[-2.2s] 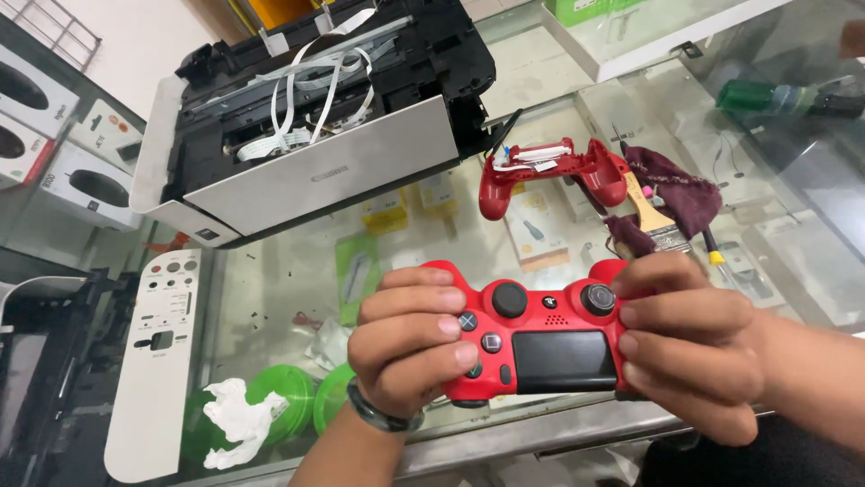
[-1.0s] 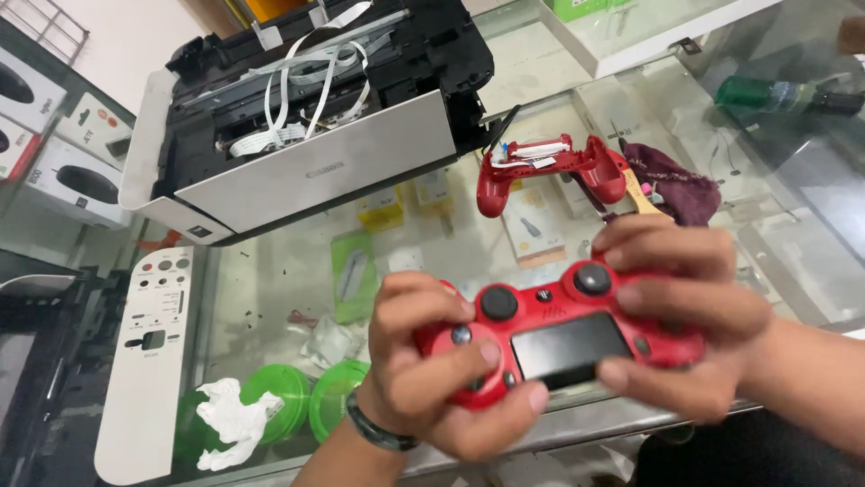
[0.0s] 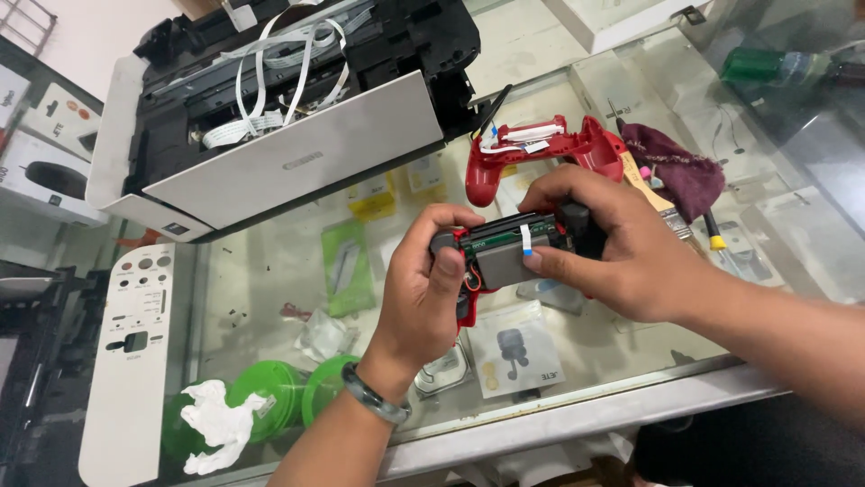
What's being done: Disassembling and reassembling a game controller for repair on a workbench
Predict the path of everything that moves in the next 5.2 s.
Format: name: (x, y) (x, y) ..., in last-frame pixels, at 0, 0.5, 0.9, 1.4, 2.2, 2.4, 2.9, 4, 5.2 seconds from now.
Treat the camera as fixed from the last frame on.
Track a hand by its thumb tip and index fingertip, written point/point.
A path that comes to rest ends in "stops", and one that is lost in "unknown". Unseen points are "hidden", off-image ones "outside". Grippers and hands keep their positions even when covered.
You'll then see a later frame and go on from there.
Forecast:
red controller body with circuit board: (514, 252) (513, 248) (511, 235) (472, 196) (456, 222) (461, 215) (407, 218) (437, 232) (430, 233)
gray controller battery: (506, 265) (511, 261) (515, 241) (475, 188) (455, 208) (460, 201) (405, 203) (439, 221) hidden
left hand: (449, 253)/(478, 226) (477, 248)/(483, 223) (467, 235)/(461, 200) (457, 222)/(440, 170) (477, 221)/(454, 191) (477, 209)/(457, 175) (410, 199)/(412, 171) (443, 223)/(435, 189) (445, 260)/(387, 169)
right hand: (530, 259)/(529, 214) (539, 244)/(524, 210) (544, 214)/(526, 191) (513, 179)/(503, 154) (483, 226)/(491, 204) (502, 157)/(507, 175) (623, 66)/(620, 72) (506, 155)/(493, 152) (507, 239)/(501, 216)

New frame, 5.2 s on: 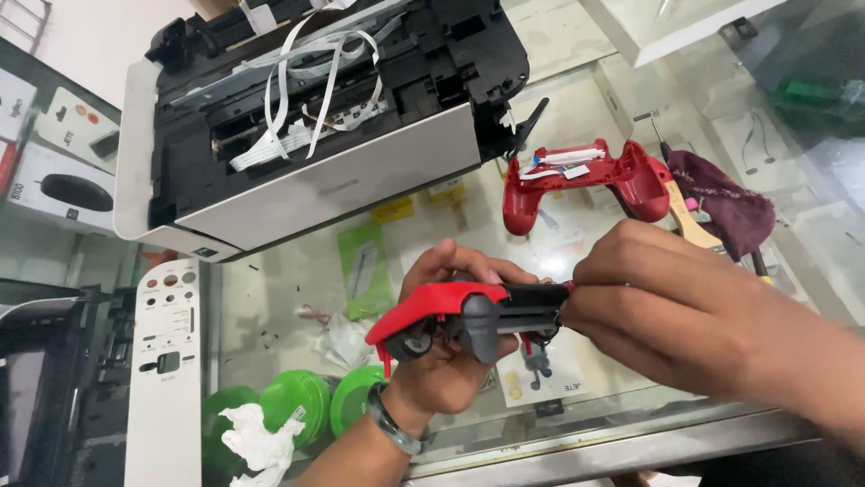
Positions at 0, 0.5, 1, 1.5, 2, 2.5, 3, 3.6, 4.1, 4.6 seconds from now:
red controller body with circuit board: (493, 314) (502, 335) (511, 284) (517, 274) (520, 276) (518, 282) (512, 273) (509, 275) (530, 280) (525, 284)
gray controller battery: hidden hidden (519, 275) (531, 266) (533, 270) (528, 274) (528, 267) (527, 268) (550, 276) (572, 249)
left hand: (507, 340)/(448, 247) (456, 396)/(473, 295) (508, 270)/(507, 271) (511, 292)/(496, 276) (512, 293)/(505, 242) (515, 298)/(504, 246) (511, 293)/(461, 216) (511, 293)/(453, 218) (527, 309)/(477, 227) (523, 302)/(468, 223)
right hand: (575, 325)/(569, 301) (573, 347)/(587, 325) (567, 277)/(566, 274) (533, 304)/(543, 251) (532, 309)/(552, 262) (543, 287)/(550, 245) (538, 307)/(553, 257) (528, 318)/(549, 255) (534, 298)/(557, 254) (556, 275)/(553, 216)

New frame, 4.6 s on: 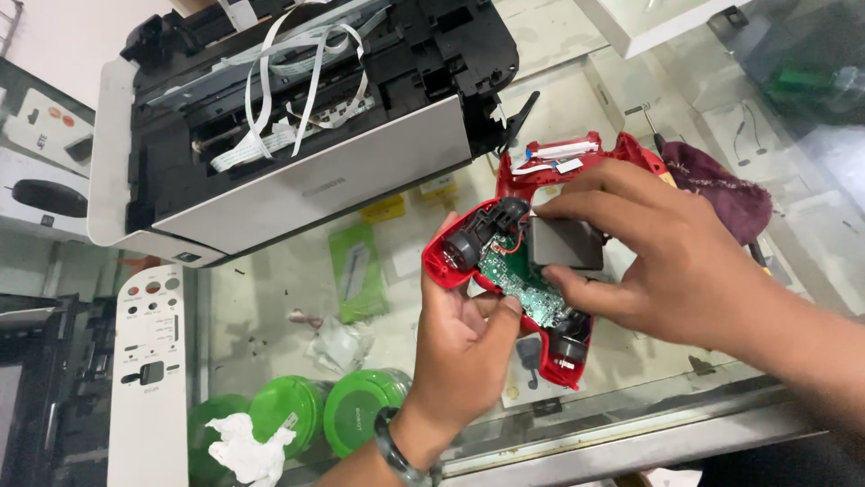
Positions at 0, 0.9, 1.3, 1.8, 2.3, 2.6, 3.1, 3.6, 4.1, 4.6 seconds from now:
red controller body with circuit board: (518, 281) (512, 282) (511, 285) (512, 291) (522, 311) (521, 317) (514, 317) (517, 323) (504, 313) (504, 310)
gray controller battery: (565, 243) (535, 225) (545, 233) (548, 240) (552, 251) (549, 257) (548, 263) (548, 273) (540, 262) (541, 265)
left hand: (516, 300)/(458, 220) (507, 294)/(452, 217) (506, 306)/(439, 224) (512, 312)/(440, 233) (493, 311)/(485, 251) (492, 318)/(484, 254) (511, 307)/(490, 255) (527, 317)/(499, 260) (525, 309)/(493, 254) (523, 311)/(460, 225)
right hand: (549, 270)/(545, 210) (556, 273)/(559, 261) (561, 277)/(571, 275) (556, 273)/(577, 276) (568, 299)/(560, 294) (571, 308)/(557, 298) (567, 322)/(554, 305) (577, 317)/(555, 312) (566, 315)/(560, 312) (562, 317)/(549, 313)

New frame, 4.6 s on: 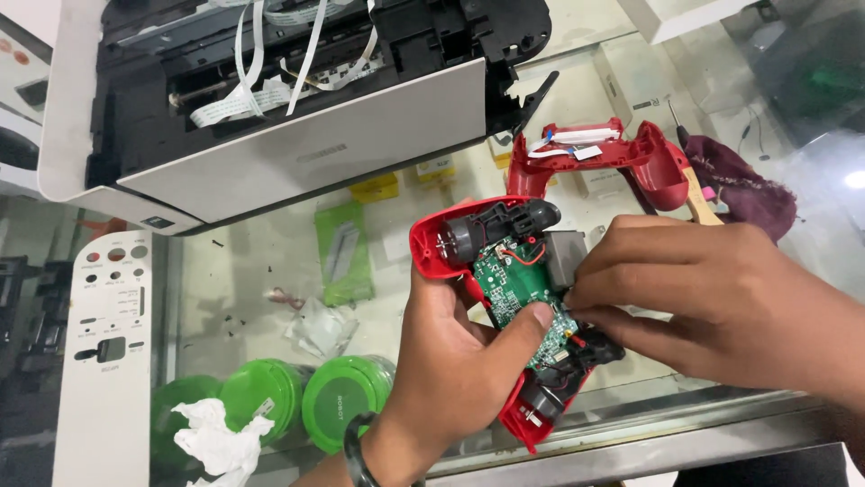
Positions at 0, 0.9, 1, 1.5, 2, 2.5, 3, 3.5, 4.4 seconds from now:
red controller body with circuit board: (520, 306) (518, 307) (525, 310) (545, 327) (529, 318) stops
gray controller battery: (565, 258) (562, 258) (568, 263) (581, 266) (574, 255) stops
left hand: (543, 308)/(475, 208) (541, 298)/(499, 234) (547, 304)/(511, 234) (559, 322)/(531, 256) (542, 305)/(511, 252) (539, 305)/(505, 245) (540, 305)/(503, 246) (543, 304)/(510, 237) (551, 307)/(514, 235)
right hand: (588, 318)/(572, 312) (590, 318)/(586, 304) (598, 341)/(583, 320) (603, 353)/(594, 340) (613, 340)/(573, 329) (607, 310)/(568, 302) (596, 322)/(571, 309) (597, 323)/(571, 304) (600, 335)/(587, 325)

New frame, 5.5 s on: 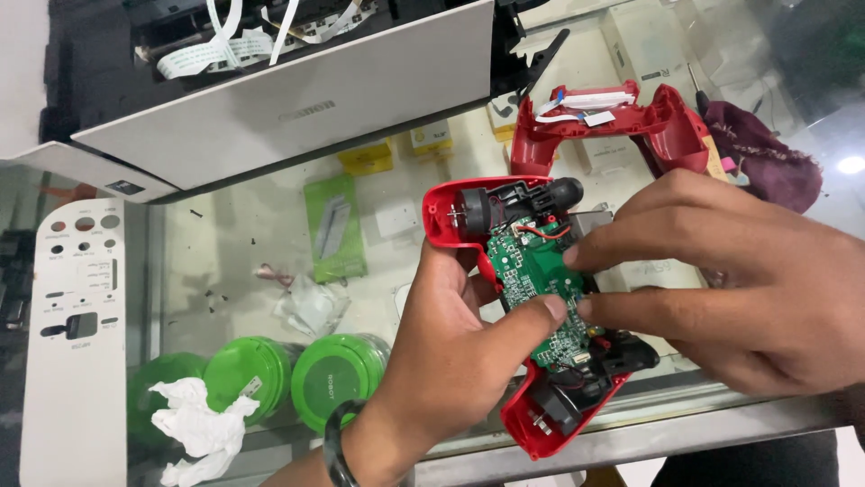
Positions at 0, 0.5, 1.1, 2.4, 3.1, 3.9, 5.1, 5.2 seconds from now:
red controller body with circuit board: (541, 300) (505, 268) (470, 237) (471, 246) (472, 247) (474, 248) (488, 268) (492, 264)
red controller back shell: (605, 122) (605, 122) (608, 102) (609, 93) stops
gray controller battery: (591, 227) (558, 207) (520, 177) (495, 165) (496, 166) (499, 167) (526, 192) (532, 198)
metal tweezers: (649, 158) (649, 158) (664, 162) (545, 258) (537, 264) (538, 264) (563, 276) (567, 273)
left hand: (558, 300)/(528, 218) (518, 263)/(483, 199) (482, 227)/(450, 182) (490, 238)/(454, 202) (488, 251)/(458, 208) (494, 253)/(452, 195) (513, 271)/(445, 198) (512, 268)/(442, 199)
right hand: (668, 300)/(588, 311) (800, 54)/(748, 63) (680, 174)/(683, 172) (614, 295)/(593, 265) (592, 314)/(585, 281) (595, 320)/(578, 282) (617, 323)/(604, 291) (614, 328)/(602, 293)

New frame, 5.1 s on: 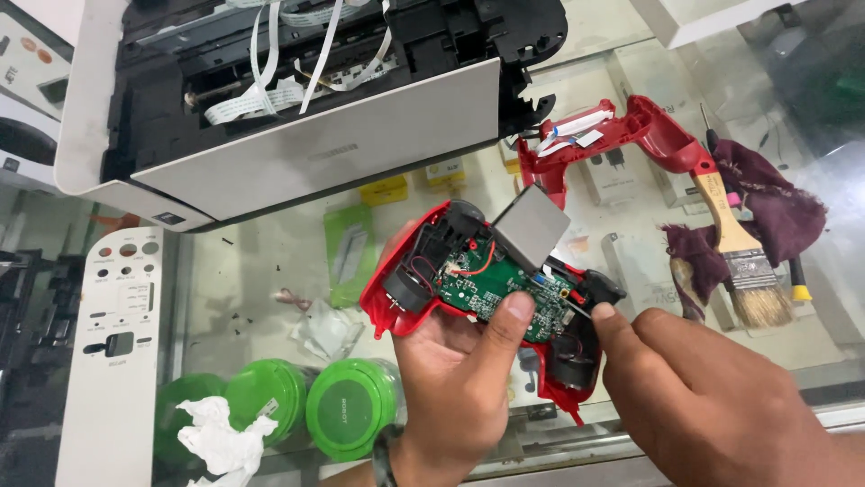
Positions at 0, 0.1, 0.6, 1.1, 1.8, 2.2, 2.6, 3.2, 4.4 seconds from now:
red controller body with circuit board: (497, 295) (501, 291) (515, 299) (501, 285) (503, 286) (503, 285) (503, 287) (508, 286) (542, 295)
gray controller battery: (531, 226) (536, 232) (552, 241) (526, 223) (527, 222) (528, 220) (527, 221) (530, 225) (580, 251)
metal tweezers: (568, 303) (571, 301) (582, 298) (569, 284) (571, 283) (572, 280) (572, 281) (567, 277) (579, 196)
left hand: (520, 298)/(458, 231) (518, 295)/(455, 231) (533, 303)/(470, 231) (518, 284)/(488, 245) (521, 286)/(475, 229) (521, 283)/(477, 230) (520, 285)/(471, 231) (525, 286)/(476, 230) (534, 288)/(517, 234)
right hand: (622, 349)/(609, 318) (620, 354)/(606, 320) (645, 336)/(626, 330) (640, 333)/(612, 296) (635, 331)/(615, 296) (634, 328)/(617, 294) (634, 330)/(616, 301) (626, 327)/(608, 295) (610, 290)/(581, 230)

